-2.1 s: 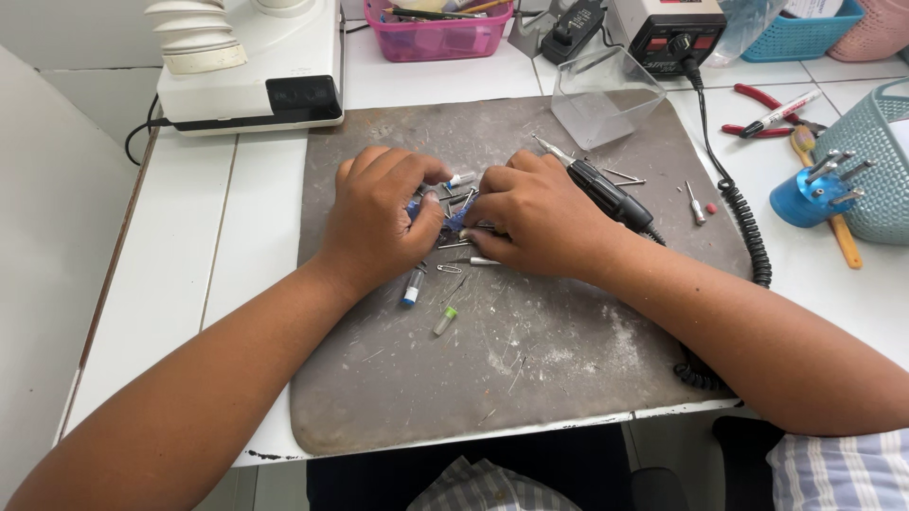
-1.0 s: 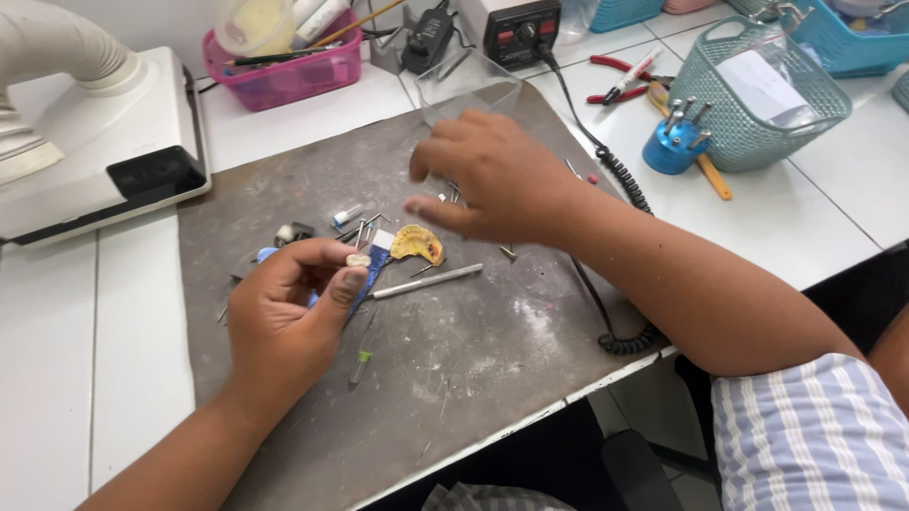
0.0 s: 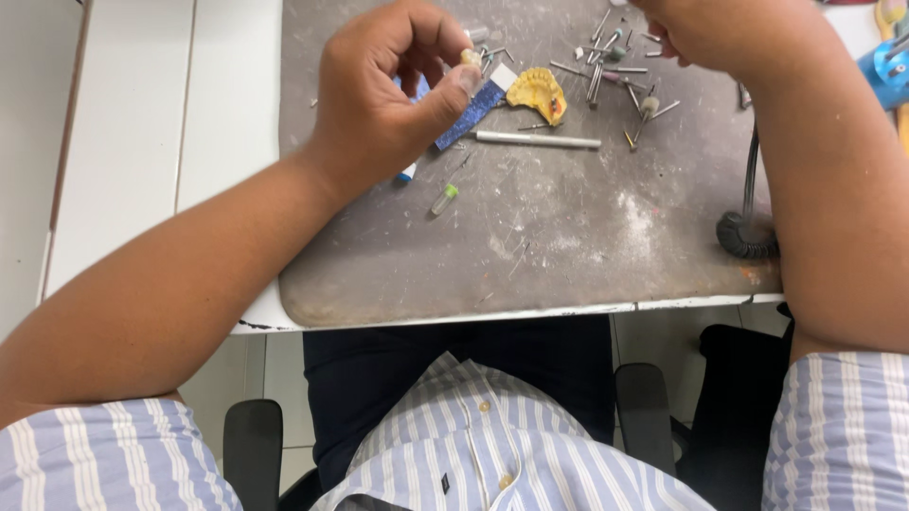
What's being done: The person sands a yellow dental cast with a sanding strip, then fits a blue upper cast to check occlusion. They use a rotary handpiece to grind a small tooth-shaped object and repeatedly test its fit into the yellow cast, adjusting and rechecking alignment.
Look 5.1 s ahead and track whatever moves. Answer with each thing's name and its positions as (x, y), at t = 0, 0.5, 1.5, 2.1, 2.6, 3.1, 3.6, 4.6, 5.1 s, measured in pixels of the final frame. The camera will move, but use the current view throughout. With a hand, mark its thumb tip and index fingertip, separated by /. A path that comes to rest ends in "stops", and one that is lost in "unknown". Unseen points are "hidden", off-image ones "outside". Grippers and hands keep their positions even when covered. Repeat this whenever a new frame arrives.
small ivory dental crown: (470, 58) (484, 93) (494, 101) stops
black and silver rotary handpiece: (621, 31) (602, 7) (584, 54) (580, 56) stops
left hand: (467, 70)/(451, 66) (482, 93)/(487, 105) (494, 103)/(495, 115) (498, 104)/(492, 113) (499, 107)/(490, 114) (498, 109)/(490, 114) (487, 100)/(497, 120) (494, 107)/(494, 118) (495, 109)/(493, 115)
right hand: outside/(651, 24) (558, 48)/(569, 6) (499, 108)/(591, 80) (500, 110)/(592, 81) (497, 109)/(593, 82) (497, 109)/(591, 83) (492, 106)/(587, 77) stops

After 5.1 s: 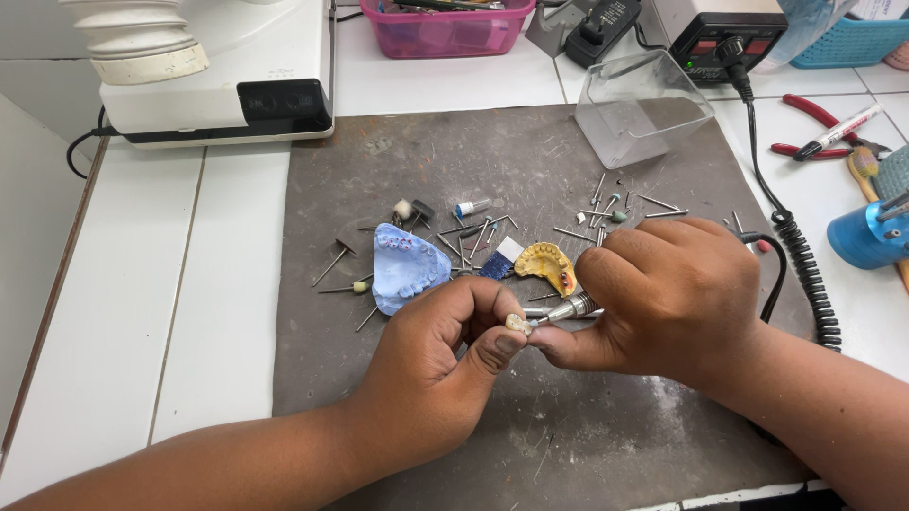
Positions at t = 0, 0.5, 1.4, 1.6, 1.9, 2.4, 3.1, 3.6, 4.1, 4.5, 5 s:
small ivory dental crown: (518, 325) (518, 324) (516, 322) (516, 320) (519, 318) (523, 336) stops
left hand: (524, 336)/(518, 330) (523, 334)/(512, 330) (521, 333)/(508, 324) (518, 333)/(509, 323) (514, 341)/(513, 322) (518, 364)/(503, 345) (516, 371)/(499, 350) (510, 373)/(501, 347) (507, 367)/(495, 348) stops
right hand: (521, 327)/(619, 296) (522, 328)/(614, 293) (519, 327)/(614, 291) (520, 326)/(616, 292) (526, 330)/(612, 303) (533, 330)/(609, 297) (528, 344)/(613, 304) (530, 342)/(609, 301) stops

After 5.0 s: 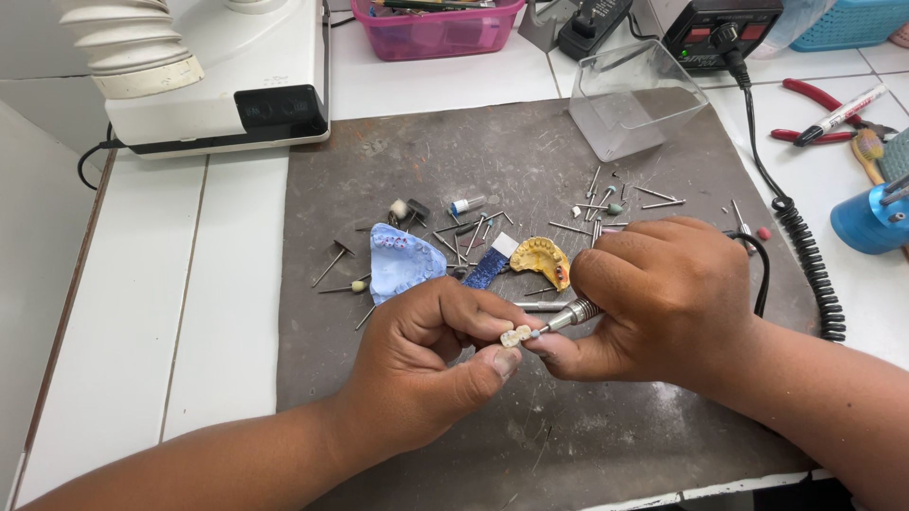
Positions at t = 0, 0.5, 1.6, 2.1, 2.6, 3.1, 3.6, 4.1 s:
small ivory dental crown: (514, 336) (510, 329) (514, 325) (512, 325) (513, 328) (517, 341) (522, 352) (526, 356)
left hand: (503, 358)/(490, 342) (499, 340)/(515, 334) (506, 336)/(526, 334) (501, 335)/(525, 336) (502, 337)/(525, 338) (514, 370)/(498, 344) (523, 383)/(497, 360) (522, 385)/(505, 366)

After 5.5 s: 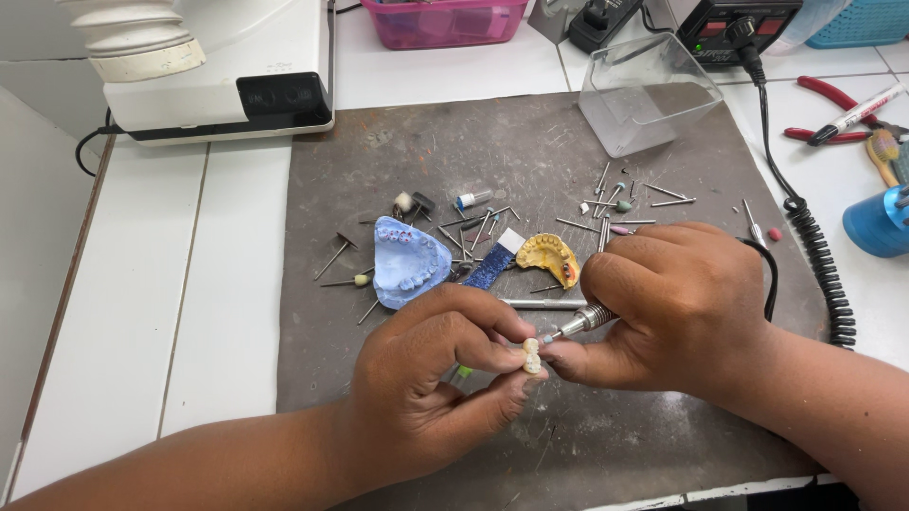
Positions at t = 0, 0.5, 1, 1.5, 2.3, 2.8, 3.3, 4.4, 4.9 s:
small ivory dental crown: (531, 355) (531, 361) (531, 358) (530, 354) (526, 328) (523, 329) (523, 326) (526, 332) (526, 334)
left hand: (529, 384)/(508, 367) (530, 387)/(508, 374) (528, 387)/(506, 372) (522, 381)/(502, 360) (507, 329)/(516, 322) (506, 330)/(519, 324) (506, 328)/(516, 321) (507, 330)/(524, 323) (508, 332)/(521, 328)

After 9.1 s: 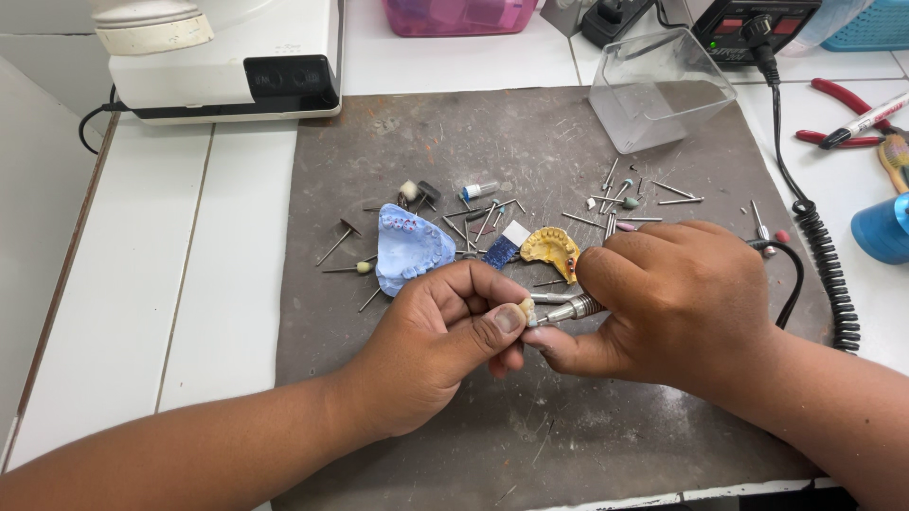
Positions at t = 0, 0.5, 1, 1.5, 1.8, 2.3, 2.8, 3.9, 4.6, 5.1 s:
small ivory dental crown: (528, 311) (528, 309) (528, 313) (528, 314) (528, 314) (524, 308) (526, 304) (520, 347) stops
right hand: (527, 328)/(620, 301) (524, 327)/(620, 293) (520, 339)/(627, 303) (520, 339)/(629, 305) (520, 341)/(629, 305) (524, 331)/(624, 300) (534, 319)/(617, 291) (527, 358)/(610, 305) stops

